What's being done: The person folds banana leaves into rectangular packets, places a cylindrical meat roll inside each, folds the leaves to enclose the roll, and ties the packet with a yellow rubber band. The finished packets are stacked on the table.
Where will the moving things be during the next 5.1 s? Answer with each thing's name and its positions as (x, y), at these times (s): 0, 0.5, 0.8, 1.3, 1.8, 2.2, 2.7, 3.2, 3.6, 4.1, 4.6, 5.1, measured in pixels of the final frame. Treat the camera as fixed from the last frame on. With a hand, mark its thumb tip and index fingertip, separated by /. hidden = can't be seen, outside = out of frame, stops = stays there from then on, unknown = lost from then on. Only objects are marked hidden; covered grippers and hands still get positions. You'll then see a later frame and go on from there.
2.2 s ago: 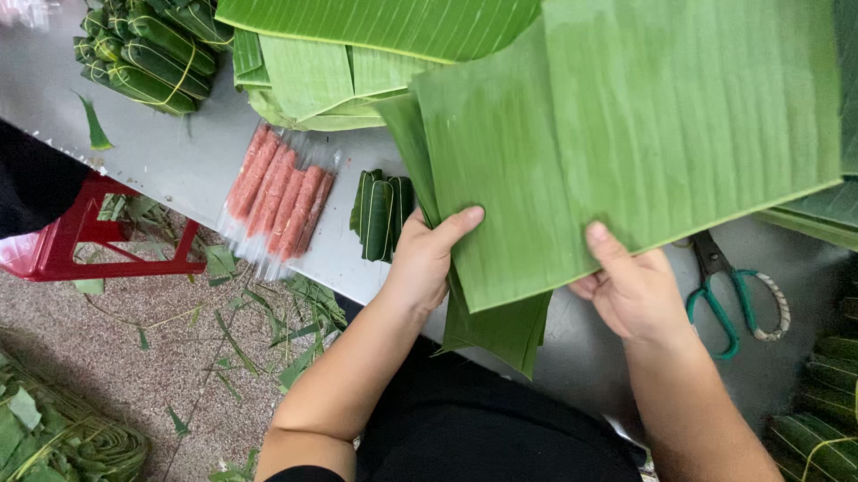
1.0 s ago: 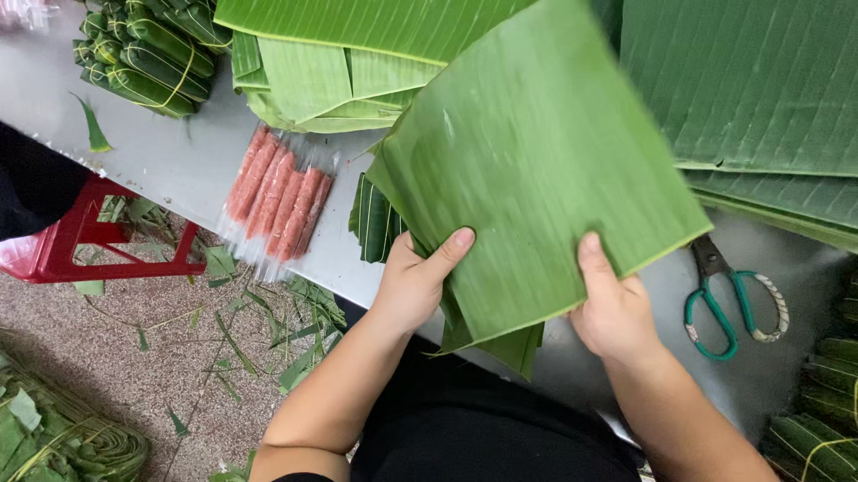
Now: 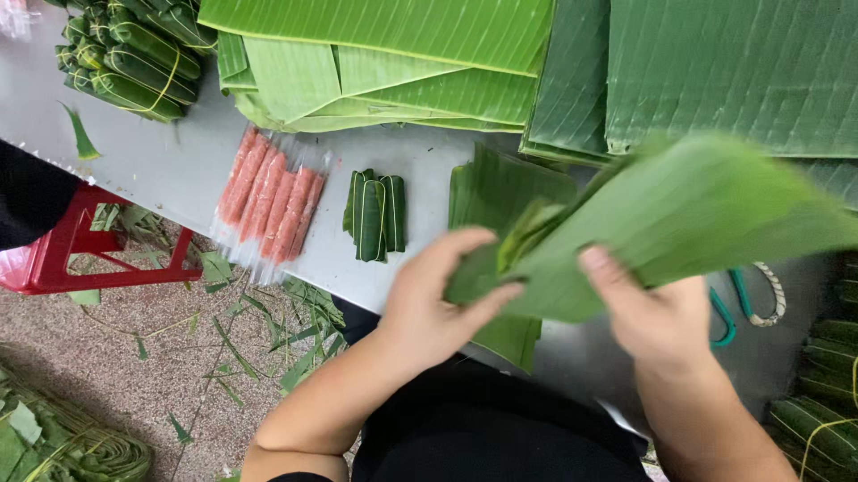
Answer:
large banana leaf sheet: (670, 221) (704, 202) (712, 212) (722, 73) (796, 16) (769, 50) stops
stack of dark banana leaves: (697, 100) (697, 100) (697, 100) (697, 100) (717, 65) (727, 81) stops
bunch of narrow banana leaf strips: hidden (468, 390) (313, 350) (360, 274) (392, 248) (393, 232) (274, 219) (285, 206) (285, 218) (285, 235) (374, 291) (466, 350)
long bright green banana leaf: (382, 29) (382, 29) (382, 29) (382, 29) (382, 29) (382, 29) (364, 23) (333, 31) (411, 102) (435, 69) (440, 61) (440, 61)
torn banana leaf piece: hidden hidden hidden hidden hidden hidden hidden hidden hidden (80, 197) (379, 210) (473, 283)
left hand: (508, 292)/(492, 231) (477, 362)/(452, 354) (307, 378)/(299, 327) (374, 291)/(402, 259) (404, 242)/(415, 207) (409, 226)/(408, 190) (286, 224)/(278, 176) (293, 207)/(299, 174) (324, 158)/(344, 135) (195, 198)/(211, 177) (429, 305)/(441, 287) (478, 266)/(495, 259)
right hand: (595, 254)/(604, 236) (733, 214)/(720, 191) (693, 248)/(693, 229) (599, 209)/(609, 187) (728, 139)/(741, 60) (498, 94)/(500, 54) (455, 54)/(478, 28) (471, 26)/(452, 13) (485, 140)/(459, 121) (493, 77)/(445, 48) (435, 242)/(420, 166) (512, 400)/(480, 319)

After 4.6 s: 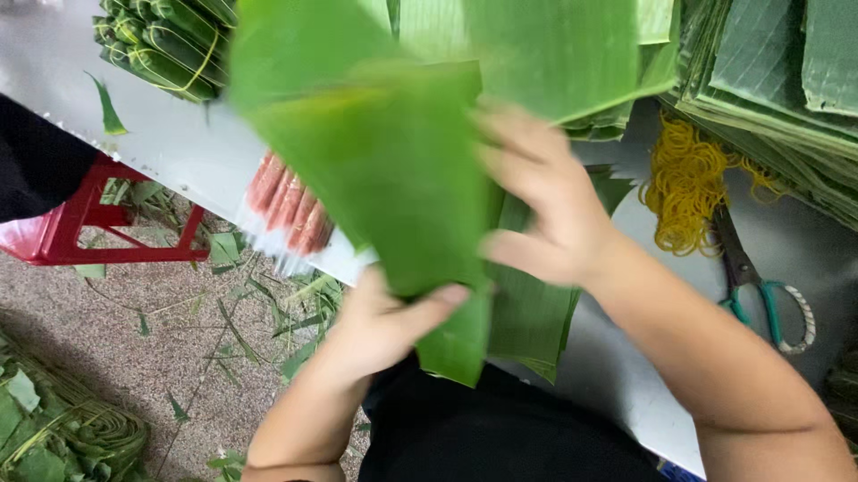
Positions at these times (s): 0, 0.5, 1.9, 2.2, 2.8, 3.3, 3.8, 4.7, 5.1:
bunch of narrow banana leaf strips: (402, 282) (491, 347) (530, 242) (530, 237) (535, 235) (543, 232) stops
long bright green banana leaf: (496, 54) (496, 54) (490, 78) (489, 47) (460, 45) stops
torn banana leaf piece: (416, 201) (503, 280) (516, 264) (515, 261) (520, 258) (525, 258) (525, 258) (530, 253) (537, 261)
pink meat roll in plastic: hidden hidden hidden hidden (338, 191) (510, 288) (535, 290) hidden hidden
left hand: (458, 300)/(470, 282) (504, 264)/(519, 258) (386, 182)/(412, 144) (372, 84)/(403, 43) (346, 200)/(321, 189) (500, 295)/(507, 279) (484, 282)/(499, 285) (527, 283)/(531, 266) (525, 282)/(525, 263)
right hand: (473, 236)/(462, 158) (542, 399)/(514, 316) (507, 326)/(494, 288) (507, 323)/(495, 288) (510, 323)/(498, 286) (551, 317)/(529, 281) (582, 298)/(569, 323) (548, 290)/(546, 272) (544, 287)/(548, 264)

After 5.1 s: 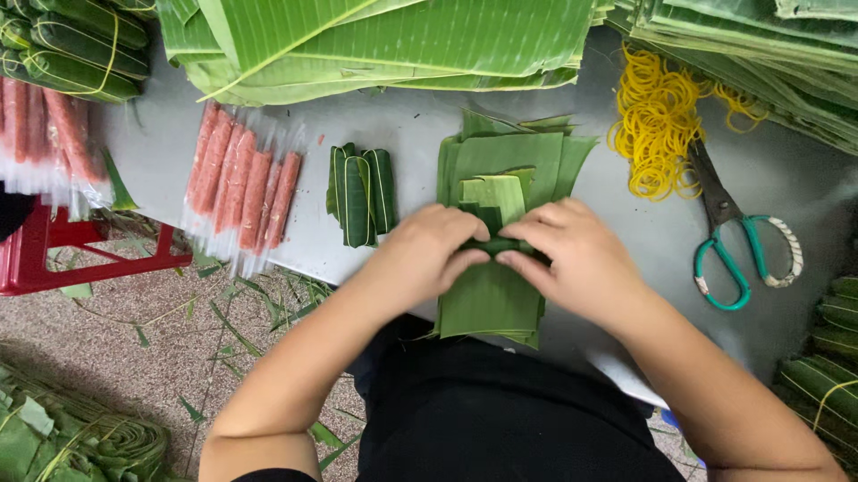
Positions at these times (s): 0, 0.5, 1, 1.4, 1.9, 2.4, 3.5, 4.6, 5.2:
bunch of narrow banana leaf strips: (492, 198) (499, 192) (501, 231) (516, 219) (503, 217) hidden hidden hidden hidden
torn banana leaf piece: (491, 236) (478, 223) (479, 250) (490, 241) hidden hidden hidden hidden hidden
banana leaf wrapper packet: (499, 233) (499, 233) (505, 228) (507, 230) (507, 233) (501, 204) (493, 162) (507, 261) (503, 315)
left hand: (484, 259)/(481, 238) (463, 326)/(475, 302) (473, 302)/(484, 278) (494, 237)/(486, 217) (490, 250)/(490, 225) (496, 223)/(497, 198) (521, 199)/(498, 129) (512, 318)/(511, 229) (489, 309)/(540, 308)
right hand: (506, 261)/(507, 236) (503, 254)/(497, 224) (503, 333)/(503, 262) (512, 280)/(510, 246) (505, 258)/(510, 227) (507, 223)/(513, 192) (524, 198)/(529, 124) (513, 308)/(506, 245) (495, 319)/(489, 293)

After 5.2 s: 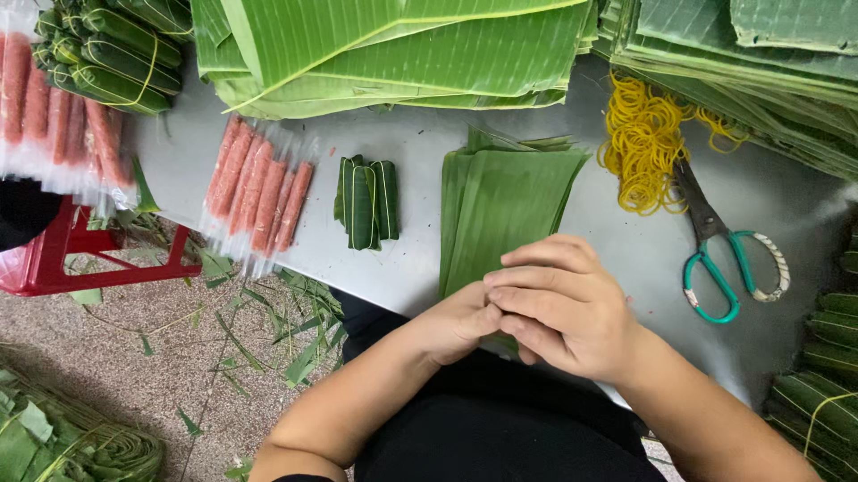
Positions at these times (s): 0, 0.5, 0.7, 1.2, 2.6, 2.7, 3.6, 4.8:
banana leaf wrapper packet: (507, 321) (527, 298) (525, 289) (527, 304) (503, 287) (473, 250) (492, 290) (307, 194)
yellow rubber band: hidden hidden hidden hidden (518, 262) (480, 254) (516, 280) (325, 196)
left hand: (494, 314)/(542, 315) (513, 346)/(533, 255) (506, 330)/(537, 254) (512, 338)/(533, 261) (497, 332)/(489, 230) (498, 303)/(453, 187) (520, 318)/(469, 253) (335, 241)/(284, 167)
right hand: (500, 322)/(495, 297) (547, 266)/(526, 260) (553, 275)/(525, 267) (538, 277)/(522, 268) (538, 286)/(531, 295) (517, 318)/(518, 322) (519, 270)/(498, 217) (419, 22)/outside

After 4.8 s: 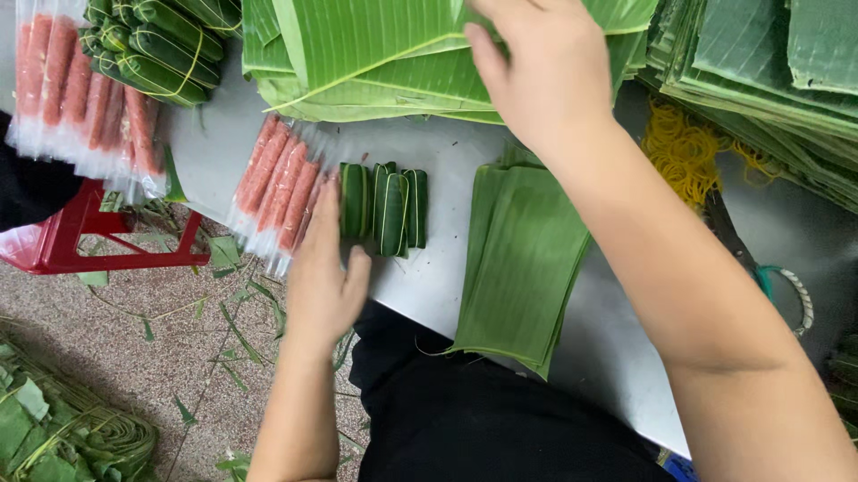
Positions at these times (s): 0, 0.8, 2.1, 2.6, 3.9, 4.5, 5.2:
long bright green banana leaf: (402, 27) (523, 58) (561, 40) (557, 30) (565, 45) stops
banana leaf wrapper packet: (354, 201) hidden (355, 181) stops
yellow rubber band: (362, 201) hidden hidden (352, 178) stops
torn banana leaf piece: hidden (348, 128) (439, 176) hidden (504, 360) (525, 256) (526, 257)
pink meat roll in plastic: (311, 210) (311, 210) (311, 210) (311, 210) (311, 210) (311, 210) (337, 207)
left hand: (369, 247)/(325, 170) (261, 148)/(247, 114) (449, 217)/(468, 186) (221, 270)/(220, 238) (532, 358)/(517, 344) (472, 281)/(462, 228) (342, 222)/(325, 218)
right hand: (478, 38)/(483, 15) (534, 107)/(507, 98) (501, 219)/(491, 169) (505, 88)/(503, 53) (541, 305)/(553, 301) (513, 310)/(492, 282) (498, 324)/(492, 286)

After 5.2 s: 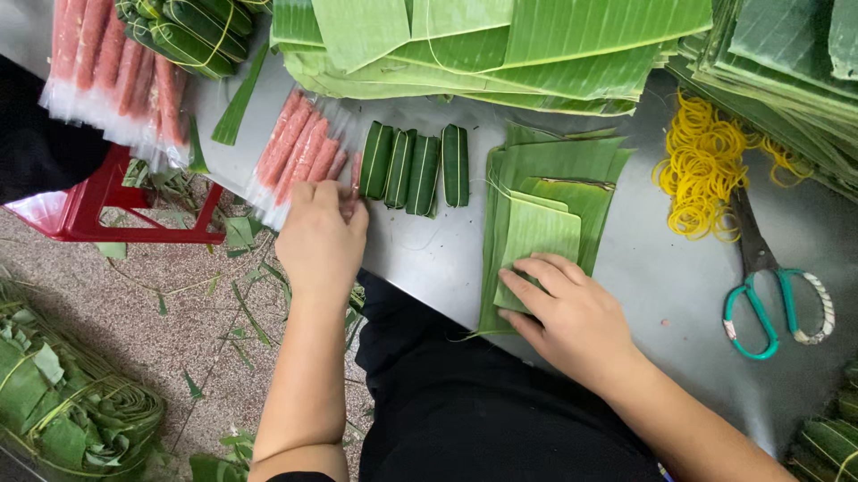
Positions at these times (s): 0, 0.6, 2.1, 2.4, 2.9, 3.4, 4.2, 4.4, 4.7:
torn banana leaf piece: (539, 248) (548, 232) (547, 236) (546, 222) (539, 234) (543, 273) hidden hidden hidden
pink meat roll in plastic: (351, 187) (523, 271) hidden hidden hidden hidden hidden hidden hidden
left hand: (355, 203)/(339, 198) (496, 266)/(508, 257) (538, 263)/(536, 245) (533, 247)/(531, 231) (508, 331)/(517, 319) (516, 317)/(520, 292) (536, 273)/(537, 249) (535, 252)/(534, 232) (532, 239)/(533, 209)
right hand: (507, 313)/(504, 275) (553, 303)/(545, 285) (559, 272)/(563, 248) (568, 250)/(566, 224) (558, 261)/(558, 230) (556, 349)/(553, 269) (553, 279)/(554, 247) (554, 265)/(552, 237) (554, 239)/(554, 212)

